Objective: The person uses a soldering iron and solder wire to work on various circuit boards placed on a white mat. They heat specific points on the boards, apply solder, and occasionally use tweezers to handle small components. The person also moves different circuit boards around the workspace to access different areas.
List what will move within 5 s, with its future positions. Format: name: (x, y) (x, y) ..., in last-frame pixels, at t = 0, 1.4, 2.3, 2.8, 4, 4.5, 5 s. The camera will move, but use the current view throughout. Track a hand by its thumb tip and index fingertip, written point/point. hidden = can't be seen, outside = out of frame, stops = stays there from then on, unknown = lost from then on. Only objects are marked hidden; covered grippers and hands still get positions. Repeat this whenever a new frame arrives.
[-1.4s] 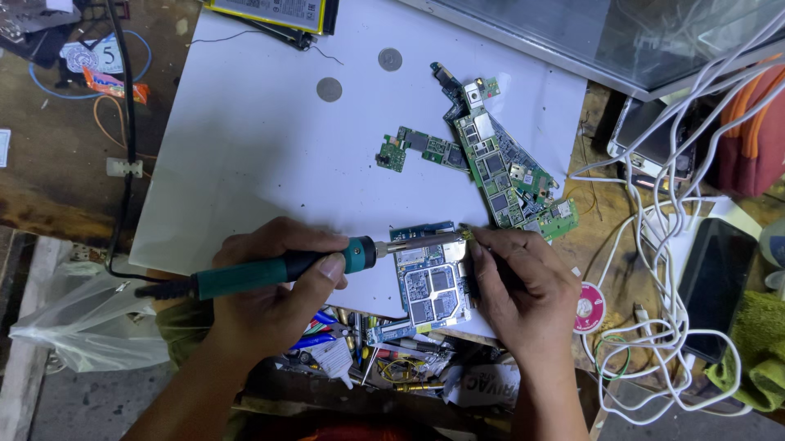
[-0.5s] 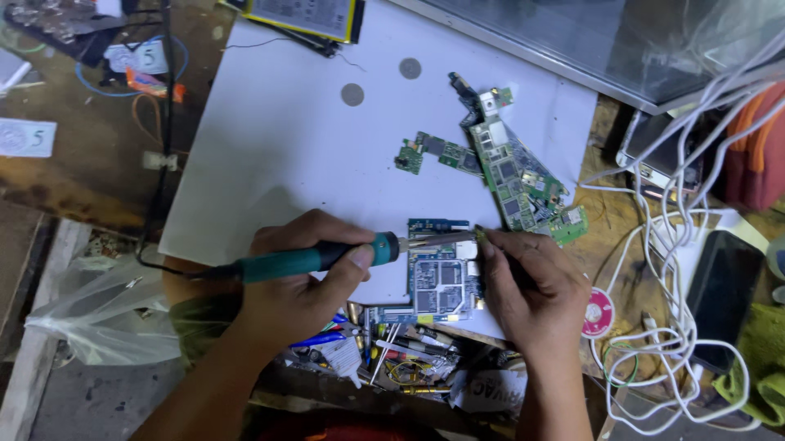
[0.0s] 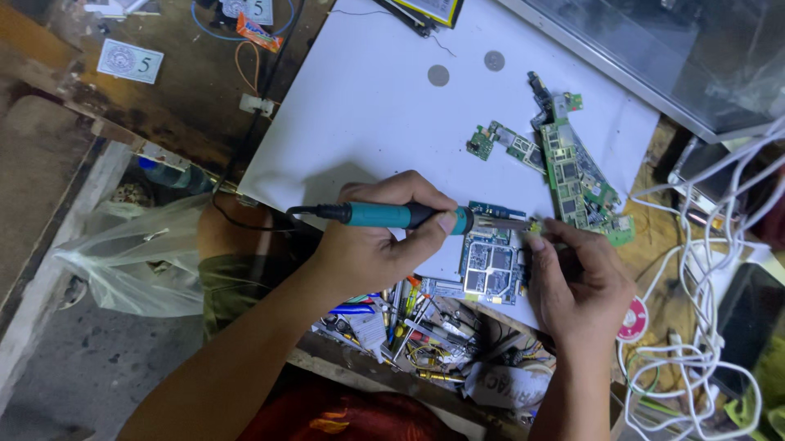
teal soldering iron: (423, 218) (417, 216) (384, 200) (389, 200) (382, 193) (387, 198) (388, 197)
blue circuit board: (493, 258) (493, 258) (477, 261) (492, 261) stops
left hand: (451, 219)/(444, 211) (440, 216)/(438, 214) (405, 195)/(403, 194) (407, 195)/(408, 187) (395, 191)/(395, 183) (402, 195)/(402, 186) (401, 193)/(402, 187)
right hand: (537, 241)/(551, 225) (702, 390)/(775, 390) (517, 271)/(531, 247) (531, 267)/(545, 250) (538, 246)/(551, 218) (546, 237)/(556, 229) (547, 238)/(556, 230)

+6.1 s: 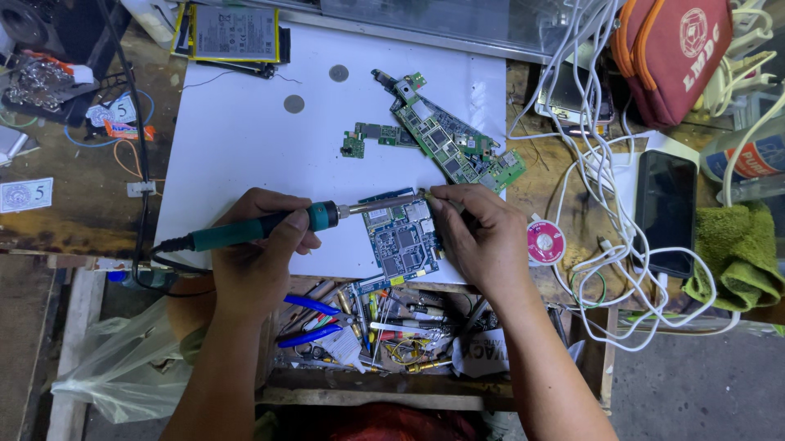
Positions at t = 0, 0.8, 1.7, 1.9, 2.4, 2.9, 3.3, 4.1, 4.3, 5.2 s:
left hand: (297, 213)/(298, 209) (304, 217)/(304, 210) (307, 217)/(305, 213) (305, 215)/(305, 213) (294, 214)/(296, 208) (297, 217)/(297, 213) (293, 223)/(293, 218) (292, 223)/(292, 218) (292, 223)/(292, 219) (286, 224)/(286, 220)
right hand: (438, 202)/(437, 191) (437, 204)/(433, 192) (437, 206)/(433, 194) (437, 207)/(434, 197) (439, 209)/(445, 202) (412, 260)/(422, 224) stops

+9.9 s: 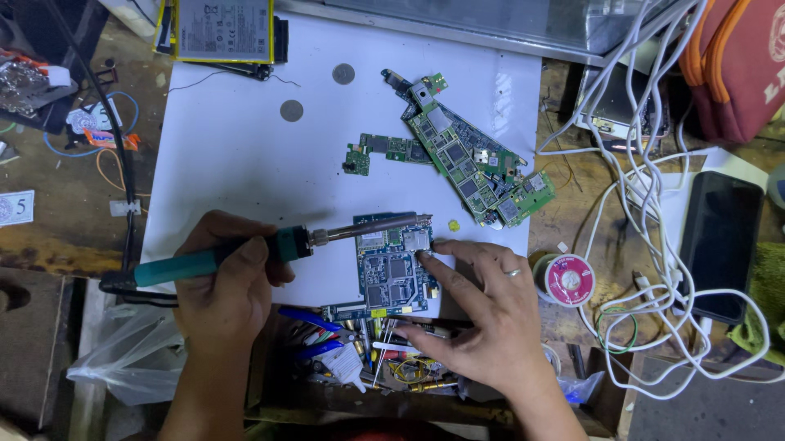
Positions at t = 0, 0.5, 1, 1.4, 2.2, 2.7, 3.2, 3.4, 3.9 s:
teal soldering iron: (258, 251) (255, 251) (273, 285) (269, 289) (274, 291) stops
blue circuit board: (392, 265) (390, 258) (375, 247) stops
left hand: (254, 243)/(259, 233) (245, 242)/(249, 232) (272, 282)/(277, 268) (275, 277)/(278, 265) (285, 278)/(289, 271) stops
right hand: (406, 328)/(429, 261) (378, 320)/(428, 275) (447, 266)/(450, 230) (446, 268)/(449, 245) (441, 256)/(441, 242) stops

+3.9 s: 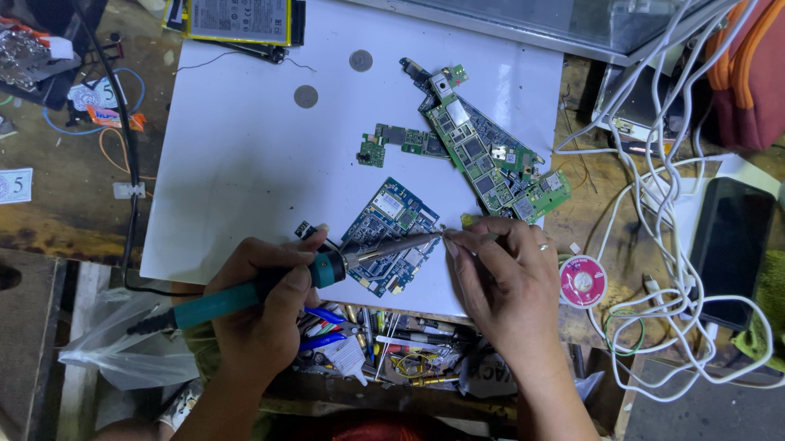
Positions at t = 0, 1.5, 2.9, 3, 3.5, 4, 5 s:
teal soldering iron: (286, 281) (290, 288) (292, 288) (290, 288) (292, 290) (290, 289) (290, 311)
left hand: (298, 268)/(301, 259) (305, 274)/(305, 274) (307, 277)/(303, 272) (306, 273)/(304, 271) (309, 277)/(304, 274) (306, 274)/(301, 273) (289, 297)/(291, 291)

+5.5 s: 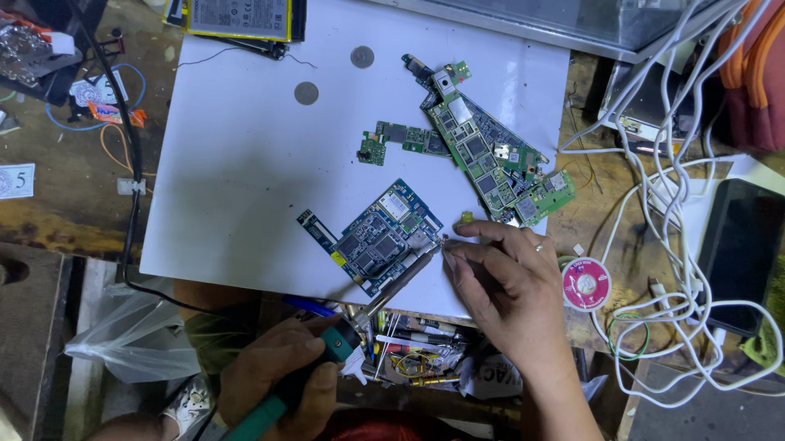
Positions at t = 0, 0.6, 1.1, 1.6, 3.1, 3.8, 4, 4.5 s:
teal soldering iron: (316, 364) (330, 364) (339, 369) (348, 371) (344, 370) (344, 369) (338, 366) (332, 362)
left hand: (330, 365)/(309, 339) (347, 362)/(326, 338) (359, 368)/(343, 348) (366, 366)/(351, 355) (363, 366)/(344, 353) (367, 379)/(348, 354) (359, 370)/(338, 347) (346, 367)/(326, 346)

